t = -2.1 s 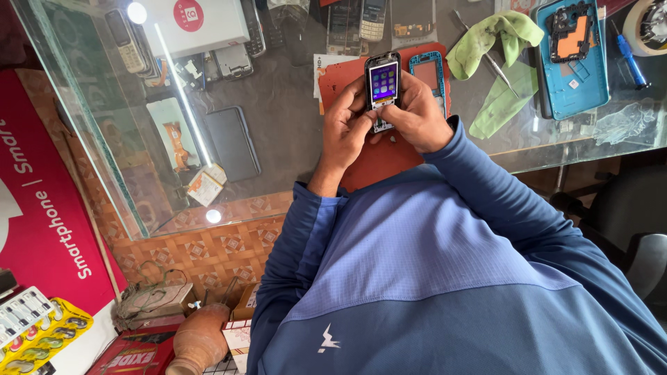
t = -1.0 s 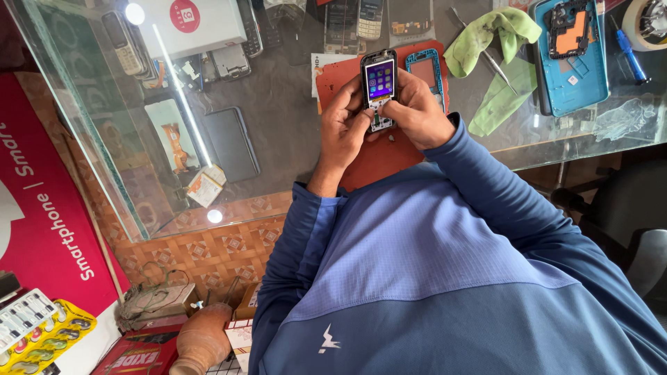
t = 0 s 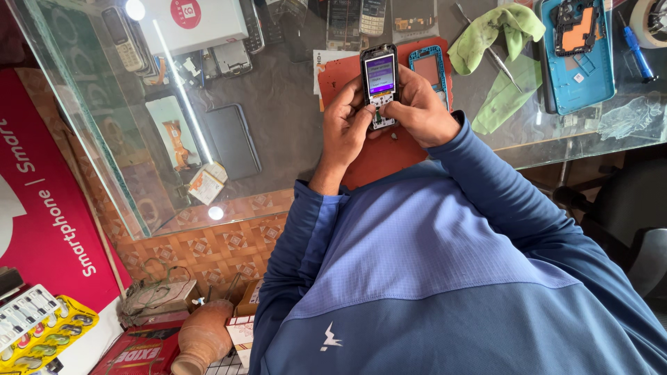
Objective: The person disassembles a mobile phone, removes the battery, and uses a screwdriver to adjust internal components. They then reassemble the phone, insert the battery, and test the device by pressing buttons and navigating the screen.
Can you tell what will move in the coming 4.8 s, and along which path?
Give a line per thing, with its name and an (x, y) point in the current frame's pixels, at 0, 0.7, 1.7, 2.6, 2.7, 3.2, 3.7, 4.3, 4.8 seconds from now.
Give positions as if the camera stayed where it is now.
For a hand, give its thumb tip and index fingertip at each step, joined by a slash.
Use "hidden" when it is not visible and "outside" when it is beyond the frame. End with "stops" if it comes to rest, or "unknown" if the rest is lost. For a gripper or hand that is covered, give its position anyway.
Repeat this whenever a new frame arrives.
left hand: (375, 99)/(376, 65) (377, 100)/(378, 62) (376, 95)/(377, 57) (377, 92)/(378, 52) (377, 92)/(376, 51) (377, 93)/(379, 52) stops

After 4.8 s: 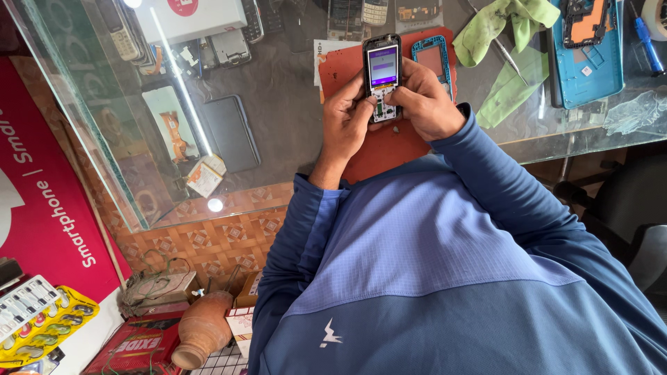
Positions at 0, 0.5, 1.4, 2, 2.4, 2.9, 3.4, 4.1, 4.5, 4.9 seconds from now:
black keypad phone body with lit screen: (382, 78) (382, 77) (383, 79) (382, 80) (384, 84) (358, 86) (357, 87) (385, 98) (388, 101) (390, 102)
blue phone front cover with keypad: (432, 69) (432, 69) (432, 69) (432, 69) (432, 69) (432, 69) (440, 61) (389, 98) (391, 101) (393, 101)
left hand: (376, 90)/(378, 51) (377, 90)/(378, 51) (377, 88)/(377, 50) (376, 91)/(377, 54) (374, 84)/(377, 57) (346, 91)/(353, 68) (344, 87)/(353, 64) (353, 93)/(374, 69) (350, 99)/(381, 73) (363, 100)/(388, 70)
right hand: (384, 95)/(369, 67) (383, 93)/(369, 67) (383, 98)/(370, 65) (385, 98)/(371, 64) (388, 89)/(379, 80) (432, 76)/(454, 59) (455, 74)/(449, 70) (389, 162)/(395, 69) (382, 149)/(394, 62) (383, 151)/(393, 61)

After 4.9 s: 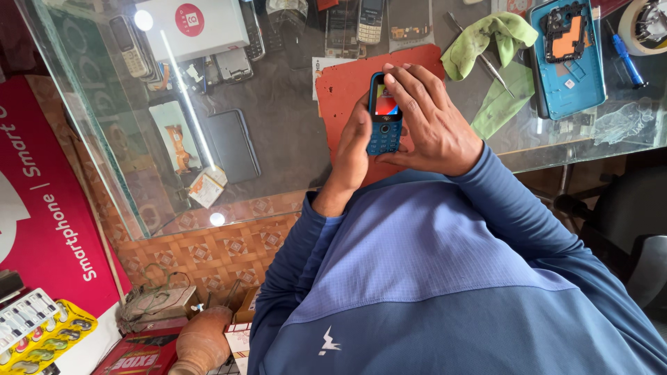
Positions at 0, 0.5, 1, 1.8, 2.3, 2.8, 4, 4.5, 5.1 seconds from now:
black keypad phone body with lit screen: (386, 115) (395, 122) (403, 131) (393, 142) (391, 145) (393, 140) (408, 126) (390, 112) (386, 95)
blue phone front cover with keypad: (387, 116) (396, 121) (406, 128) (394, 138) (392, 142) (393, 137) (408, 122) (390, 111) (386, 96)
left hand: (359, 113)/(384, 84) (386, 130)/(386, 109) (388, 135)/(385, 127) (393, 147)/(395, 121) (392, 153)/(384, 136) (376, 146)/(378, 126) (372, 139)/(387, 113) (358, 120)/(336, 71) (374, 105)/(347, 50)
right hand: (380, 162)/(387, 76) (403, 126)/(400, 109) (392, 139)/(397, 121) (409, 135)/(412, 117) (411, 140)/(409, 122) (406, 138)/(421, 124) (402, 136)/(407, 112) (399, 130)/(405, 130) (404, 109)/(391, 95)

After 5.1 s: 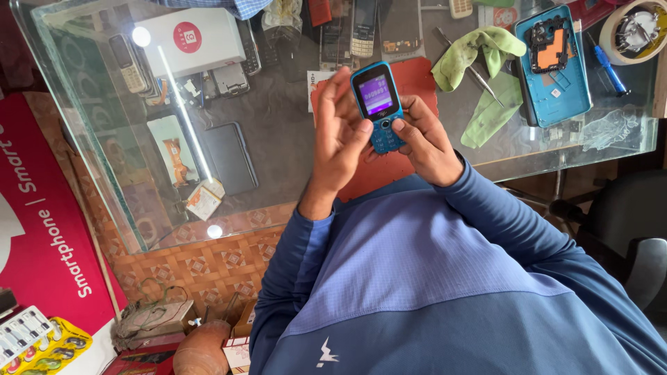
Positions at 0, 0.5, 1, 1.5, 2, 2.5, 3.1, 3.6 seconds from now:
black keypad phone body with lit screen: (380, 108) (383, 110) (383, 111) (384, 115) (384, 131) (391, 140) (390, 138) (386, 124)
blue phone front cover with keypad: (380, 109) (383, 111) (383, 112) (384, 116) (384, 132) (391, 141) (390, 135) (386, 115)
left hand: (369, 118)/(342, 65) (375, 126)/(349, 76) (379, 128)/(359, 82) (370, 119)/(377, 98) (364, 114)/(371, 131) (369, 116)/(379, 142) (363, 130)/(384, 128) (365, 129)/(371, 107)
right hand: (399, 121)/(385, 108) (398, 119)/(386, 113) (395, 124)/(386, 110) (400, 112)/(387, 117) (392, 117)/(390, 107) (398, 101)/(395, 110) (396, 146)/(397, 124) (407, 123)/(408, 103)

